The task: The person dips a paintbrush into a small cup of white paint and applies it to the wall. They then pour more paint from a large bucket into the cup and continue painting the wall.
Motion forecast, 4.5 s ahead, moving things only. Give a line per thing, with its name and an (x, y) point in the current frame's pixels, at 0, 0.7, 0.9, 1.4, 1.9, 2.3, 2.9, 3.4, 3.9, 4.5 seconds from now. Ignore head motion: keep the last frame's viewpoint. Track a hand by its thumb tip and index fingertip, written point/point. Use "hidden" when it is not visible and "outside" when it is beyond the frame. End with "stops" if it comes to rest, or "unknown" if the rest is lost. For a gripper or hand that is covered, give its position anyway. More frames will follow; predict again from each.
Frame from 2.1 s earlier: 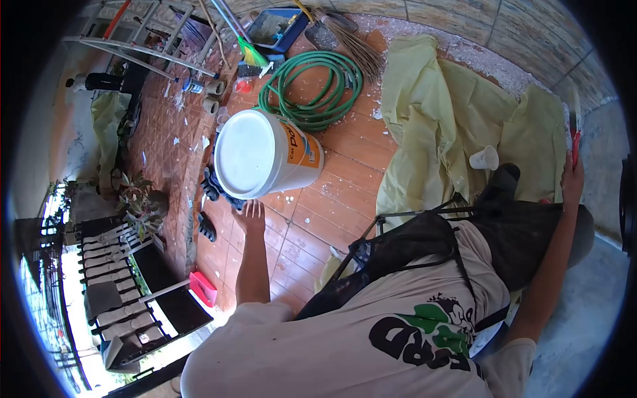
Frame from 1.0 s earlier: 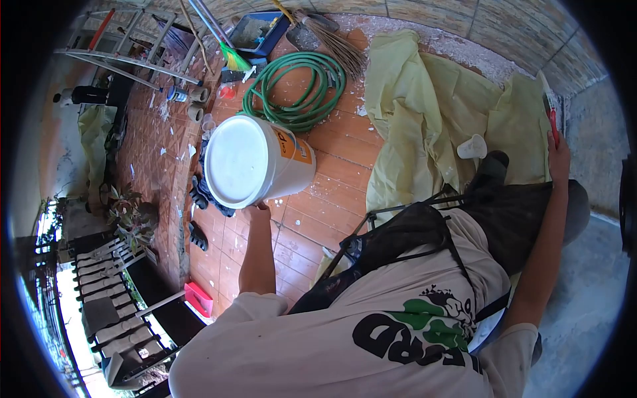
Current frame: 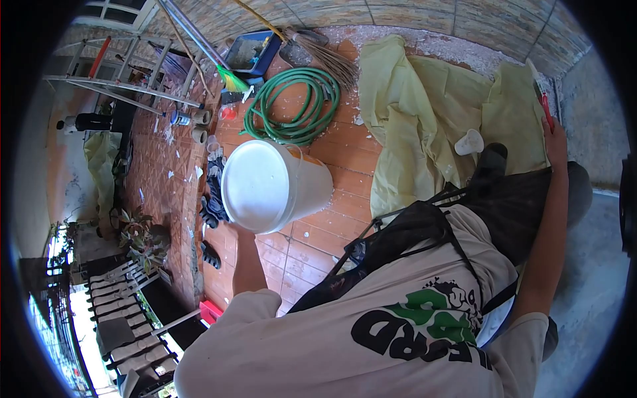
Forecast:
large white paint bucket: (280, 186) (296, 190) (298, 193) (296, 190) (298, 189) (314, 190) stops
round white bucket lid: (256, 186) (272, 189) (275, 191) (273, 188) (277, 187) (299, 190) (305, 188) (287, 182) (218, 158) (266, 88)
red-handled paintbrush: (544, 100) (530, 84) (517, 85) (527, 90) (519, 83) (517, 85) (532, 88) (529, 90) (528, 91) (520, 90)
left hand: (224, 212)/(236, 201) (260, 223)/(272, 216) (263, 229)/(273, 223) (244, 221)/(253, 208) (249, 224)/(259, 213) (296, 233)/(306, 222) (325, 214)/(316, 205) (322, 216)/(313, 195) (176, 147)/(182, 144) (225, 94)/(231, 91)
right hand: (543, 117)/(545, 121) (532, 104)/(535, 110) (521, 107)/(522, 112) (530, 112)/(532, 119) (522, 107)/(526, 110) (521, 108)/(525, 113) (535, 112)/(537, 116) (533, 114)/(536, 113) (532, 114)/(533, 115) (525, 108)/(527, 113)

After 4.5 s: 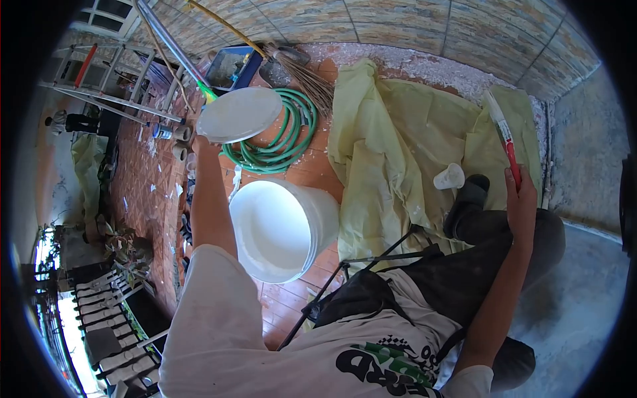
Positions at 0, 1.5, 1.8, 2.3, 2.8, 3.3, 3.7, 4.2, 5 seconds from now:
round white bucket lid: (240, 115) (285, 120) stops
small plastic cup: (450, 177) (444, 170) (384, 145) (264, 234) (264, 216) (258, 219) (242, 224) (199, 245) (255, 243)
red-handled paintbrush: (509, 145) (559, 144) (561, 147) (539, 140) (528, 140) (527, 145) (504, 153) (506, 177) (517, 179)
left hand: (196, 128)/(202, 122) (438, 167)/(432, 163) (362, 131)/(364, 128) (253, 237)/(246, 235) (273, 229)/(270, 227) (264, 231)/(261, 229) (224, 234)/(224, 232) (184, 260)/(185, 257) (240, 253)/(240, 251)
right hand: (511, 169)/(513, 171) (546, 163)/(539, 169) (546, 168)/(538, 174) (527, 167)/(522, 170) (521, 168)/(517, 175) (520, 170)/(516, 172) (509, 179)/(507, 177) (511, 192)/(510, 196) (520, 194)/(520, 200)

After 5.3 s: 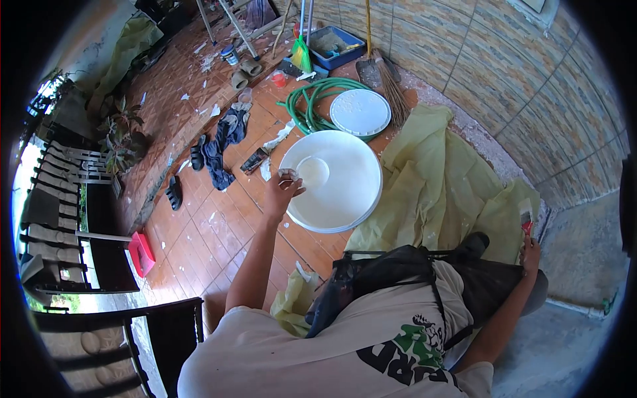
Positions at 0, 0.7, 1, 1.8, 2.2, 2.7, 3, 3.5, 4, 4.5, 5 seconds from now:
small plastic cup: (313, 173) (309, 163) (325, 153) (334, 161) (333, 164) (334, 162) (336, 161) (335, 164) (337, 167) (338, 180) (330, 177)
red-handled paintbrush: (527, 226) (423, 200) (442, 187) stops
left hand: (300, 180)/(296, 174) (306, 177)/(301, 171) (325, 178)/(325, 172) (330, 181)/(332, 178) (329, 184)/(332, 180) (330, 182)/(335, 174) (331, 181)/(337, 174) (332, 184)/(338, 177) (334, 185)/(338, 178) (333, 179)/(337, 173) (322, 164)/(329, 160)
right hand: (528, 233)/(524, 240) (426, 210)/(429, 204) (446, 203)/(449, 200) (450, 203)/(452, 200) (448, 204)/(451, 201) stops

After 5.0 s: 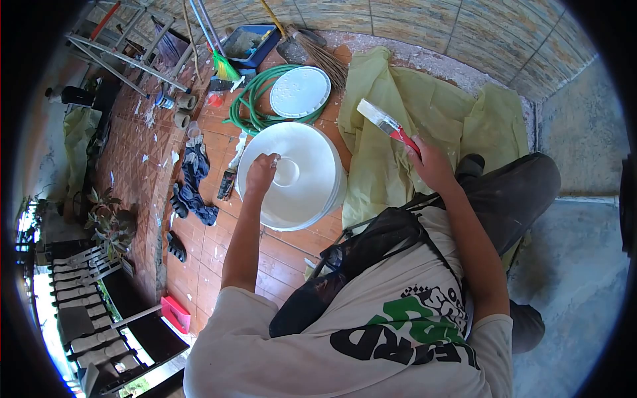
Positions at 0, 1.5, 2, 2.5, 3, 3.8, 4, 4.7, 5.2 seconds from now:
small plastic cup: (286, 172) (271, 151) (278, 144) (272, 141) (275, 134) (266, 146) (272, 149) (284, 145) (280, 142)
red-handled paintbrush: (397, 133) (324, 154) (324, 156) (321, 157) (323, 156) (318, 136) (312, 135) (306, 133) (319, 134)
left hand: (272, 164)/(277, 157) (252, 140)/(254, 129) (257, 140)/(258, 131) (253, 139)/(253, 129) (255, 138)/(253, 130) (247, 147)/(247, 138) (253, 147)/(253, 139) (267, 145)/(265, 140) (260, 142)/(259, 135)
right hand: (409, 147)/(413, 146) (339, 158)/(340, 159) (340, 163)/(336, 168) (344, 164)/(335, 163) (344, 165)/(335, 160) (344, 146)/(335, 137) (341, 137)/(331, 128) (339, 135)/(323, 124) (354, 144)/(335, 132)

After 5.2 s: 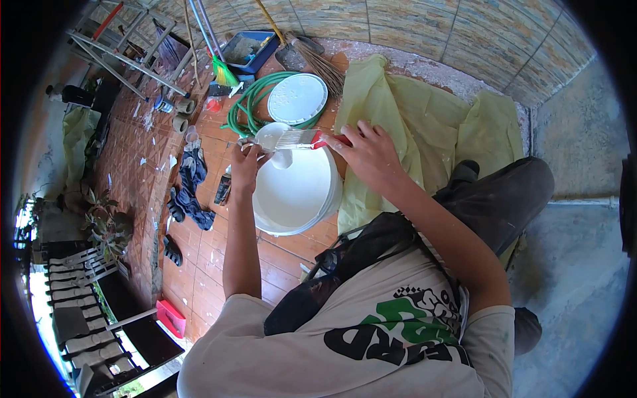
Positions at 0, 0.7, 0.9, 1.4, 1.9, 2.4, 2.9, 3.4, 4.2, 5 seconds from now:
small plastic cup: (277, 147) (266, 156) (272, 157) (276, 151) (274, 150) (279, 146) (261, 142) (264, 133) (266, 125) (260, 128)
red-handled paintbrush: (315, 139) (311, 131) (301, 128) (311, 149) (323, 154) (312, 145) (335, 143) (322, 155) (318, 150) (338, 127)
left hand: (258, 147)/(256, 140) (246, 152)/(249, 145) (252, 150)/(255, 144) (258, 146)/(260, 139) (256, 147)/(257, 140) (258, 142)/(260, 136) (239, 142)/(242, 135) (235, 133)/(239, 125) (242, 135)/(240, 126) (232, 135)/(234, 127)
right hand: (349, 149)/(331, 137) (347, 132)/(330, 122) (333, 124)/(316, 120) (342, 150)/(335, 145) (354, 156)/(341, 153) (348, 156)/(328, 146) (368, 154)/(352, 142) (345, 160)/(339, 157) (339, 159)/(329, 155) (360, 143)/(349, 137)

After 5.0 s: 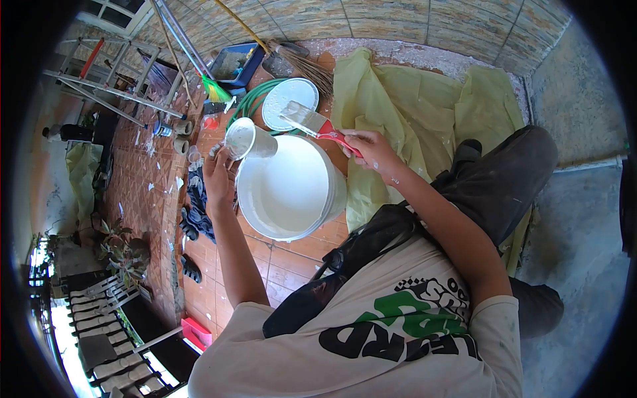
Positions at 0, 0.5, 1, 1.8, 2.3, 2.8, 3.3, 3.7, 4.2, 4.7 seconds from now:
small plastic cup: (250, 140) (250, 145) (251, 151) (259, 154) (259, 157) (256, 157) (259, 154) (254, 156) (243, 171) (254, 172)
red-handled paintbrush: (323, 127) (314, 151) (311, 155) (314, 154) (320, 144) (293, 147) (292, 153) (314, 161) (321, 157) (313, 163)
left hand: (224, 151)/(225, 143) (221, 151)/(224, 141) (225, 150)/(228, 138) (233, 154)/(237, 144) (233, 157)/(236, 147) (235, 153)/(238, 147) (237, 151)/(242, 144) (232, 155)/(236, 149) (224, 162)/(228, 155) (233, 161)/(237, 154)
right hand: (347, 139)/(337, 135) (338, 155)/(332, 149) (338, 157)/(329, 155) (341, 158)/(330, 156) (347, 151)/(335, 146) (330, 156)/(308, 142) (336, 163)/(307, 153) (353, 166)/(324, 158) (349, 164)/(333, 151) (334, 165)/(325, 159)

